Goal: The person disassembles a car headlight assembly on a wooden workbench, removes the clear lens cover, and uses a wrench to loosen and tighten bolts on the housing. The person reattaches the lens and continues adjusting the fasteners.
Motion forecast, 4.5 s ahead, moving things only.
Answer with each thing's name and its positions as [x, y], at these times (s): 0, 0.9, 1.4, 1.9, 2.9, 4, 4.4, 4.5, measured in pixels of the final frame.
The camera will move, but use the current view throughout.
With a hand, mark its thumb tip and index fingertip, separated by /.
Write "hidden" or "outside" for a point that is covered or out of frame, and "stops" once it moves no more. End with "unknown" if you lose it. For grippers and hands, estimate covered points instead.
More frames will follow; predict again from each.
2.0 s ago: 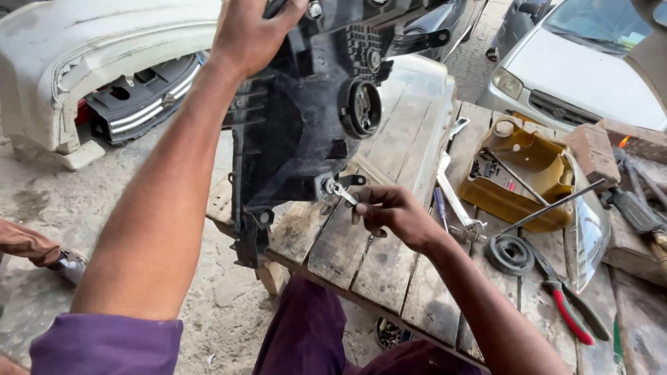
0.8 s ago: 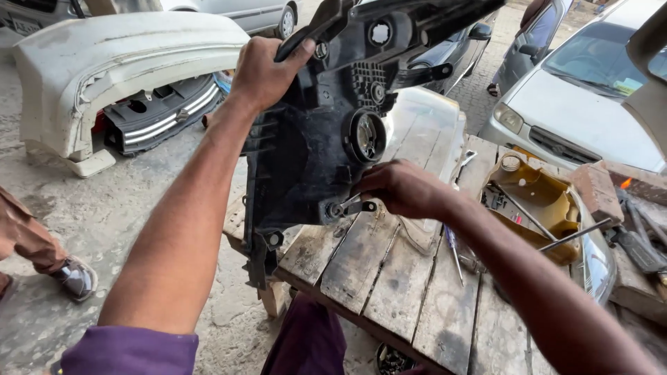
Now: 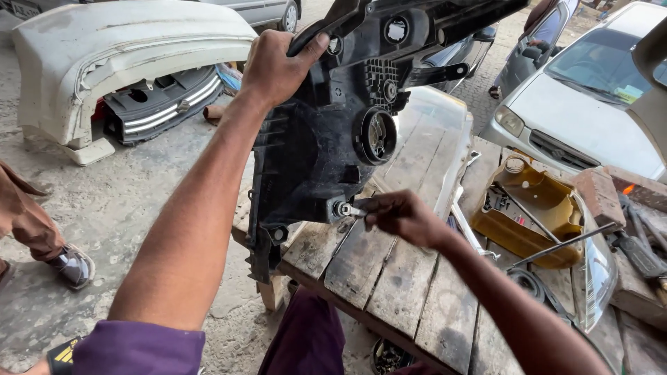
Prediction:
small silver wrench: [356, 211] [358, 217] [357, 212] [360, 204] [367, 202] [358, 203] [356, 213] [355, 218]
left hand: [330, 40]/[295, 68] [330, 41]/[293, 68] [329, 39]/[293, 68] [324, 39]/[288, 68] [327, 39]/[291, 68] [326, 30]/[299, 70] [315, 33]/[291, 73] [316, 34]/[290, 73]
right hand: [371, 218]/[361, 216] [367, 226]/[362, 231] [369, 213]/[363, 218] [373, 214]/[362, 212] [377, 208]/[364, 203] [367, 199]/[364, 203] [370, 221]/[359, 221] [364, 226]/[354, 224]

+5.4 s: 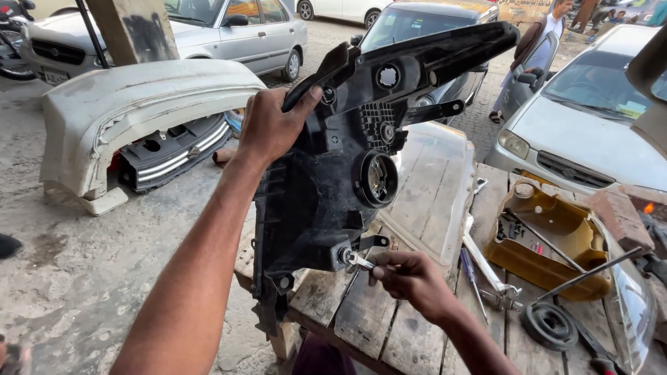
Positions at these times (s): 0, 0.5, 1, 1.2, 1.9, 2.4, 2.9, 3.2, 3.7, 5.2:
small silver wrench: [364, 264] [371, 233] [359, 272] [364, 265] [362, 271] [372, 248] [361, 272] [365, 267] [377, 255] [363, 252]
right hand: [375, 273]/[366, 274] [398, 230]/[368, 232] [366, 283]/[363, 291] [376, 273]/[364, 264] [370, 280]/[362, 277] [383, 247]/[374, 250] [366, 283]/[366, 295] [372, 271]/[363, 272] [386, 262]/[374, 262] [374, 248]/[372, 255]

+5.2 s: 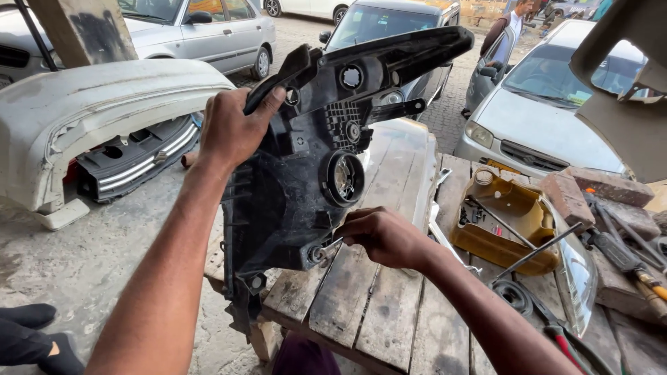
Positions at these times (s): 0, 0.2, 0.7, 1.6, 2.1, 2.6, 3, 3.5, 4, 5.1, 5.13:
small silver wrench: [332, 245] [345, 244] [335, 248] [333, 265] [337, 238] [331, 263] [334, 264] [344, 248] [335, 250] stops
right hand: [343, 240]/[341, 247] [355, 249]/[345, 254] [343, 248]/[340, 254] [338, 274]/[340, 285] [349, 234]/[342, 240] [339, 270]/[341, 285] [342, 269]/[337, 274] [358, 251]/[347, 252] [355, 243]/[337, 249] [346, 259]/[337, 260] [349, 256]/[335, 251]

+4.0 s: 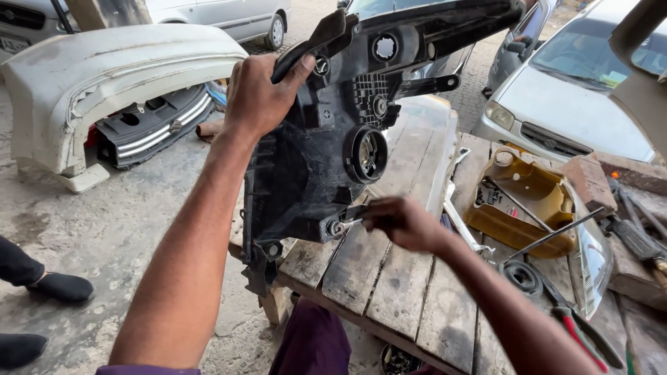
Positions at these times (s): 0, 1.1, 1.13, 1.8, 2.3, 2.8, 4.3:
small silver wrench: [351, 224] [350, 233] [351, 229] [346, 236] [338, 247] [352, 211] [351, 226]
left hand: [314, 62]/[286, 90] [312, 64]/[278, 90] [311, 64]/[276, 89] [309, 65]/[282, 91] [314, 65]/[276, 92] [309, 49]/[281, 93] [308, 64]/[282, 98]
right hand: [371, 219]/[354, 224] [362, 233]/[353, 234] [365, 231]/[350, 226] [355, 249]/[351, 260] [338, 269]/[334, 276] [365, 210]/[355, 215] [368, 217]/[356, 222]

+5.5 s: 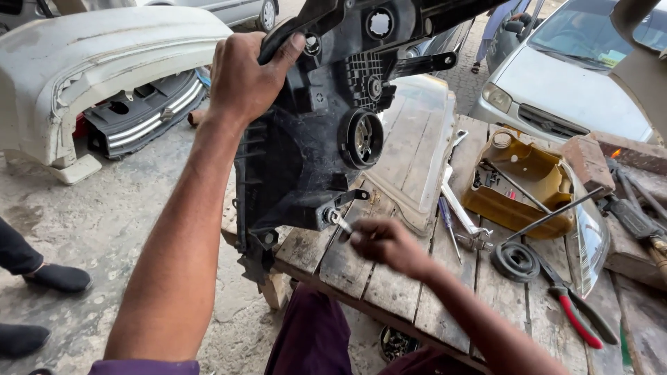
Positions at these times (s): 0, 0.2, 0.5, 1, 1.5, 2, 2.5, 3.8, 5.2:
small silver wrench: [345, 226] [349, 201] [358, 210] [335, 229] [352, 199] [337, 228] [335, 232] [334, 232] [340, 234]
left hand: [307, 36]/[273, 71] [306, 35]/[272, 69] [301, 39]/[275, 68] [302, 38]/[276, 70] [294, 31]/[270, 70] [300, 42]/[269, 71] [302, 40]/[275, 70] [303, 44]/[272, 76] [310, 47]/[278, 79]
right hand: [360, 236]/[346, 234] [369, 193]/[346, 196] [368, 220]/[359, 225] [333, 249]/[328, 257] [370, 197]/[356, 202] [337, 247]/[330, 251] [332, 251]/[334, 261] [331, 254]/[330, 262] [338, 254]/[331, 258]

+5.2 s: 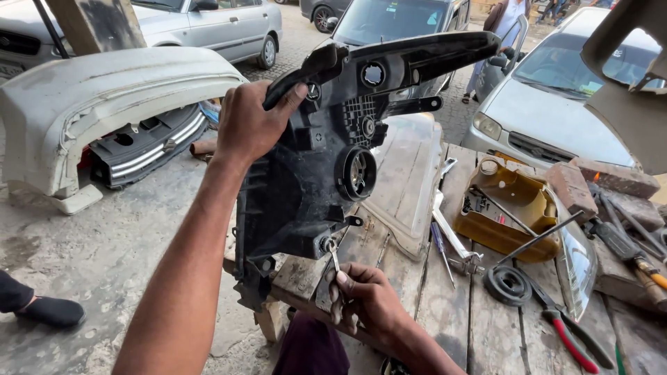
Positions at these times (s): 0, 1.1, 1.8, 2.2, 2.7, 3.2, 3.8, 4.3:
small silver wrench: [336, 260] [354, 232] [335, 259] [331, 260] [344, 237] [333, 258] [327, 259] [342, 229]
left hand: [306, 90]/[277, 117] [298, 81]/[269, 118] [301, 90]/[269, 116] [299, 91]/[268, 116] [293, 83]/[269, 119] [300, 90]/[274, 114] [302, 89]/[272, 116] [300, 84]/[272, 115]
right hand: [334, 280]/[327, 284] [366, 232]/[357, 240] [335, 276]/[335, 287] [329, 279]/[333, 288] [359, 233]/[352, 243] [335, 278]/[332, 287] [321, 287]/[321, 291] [357, 225]/[345, 231]

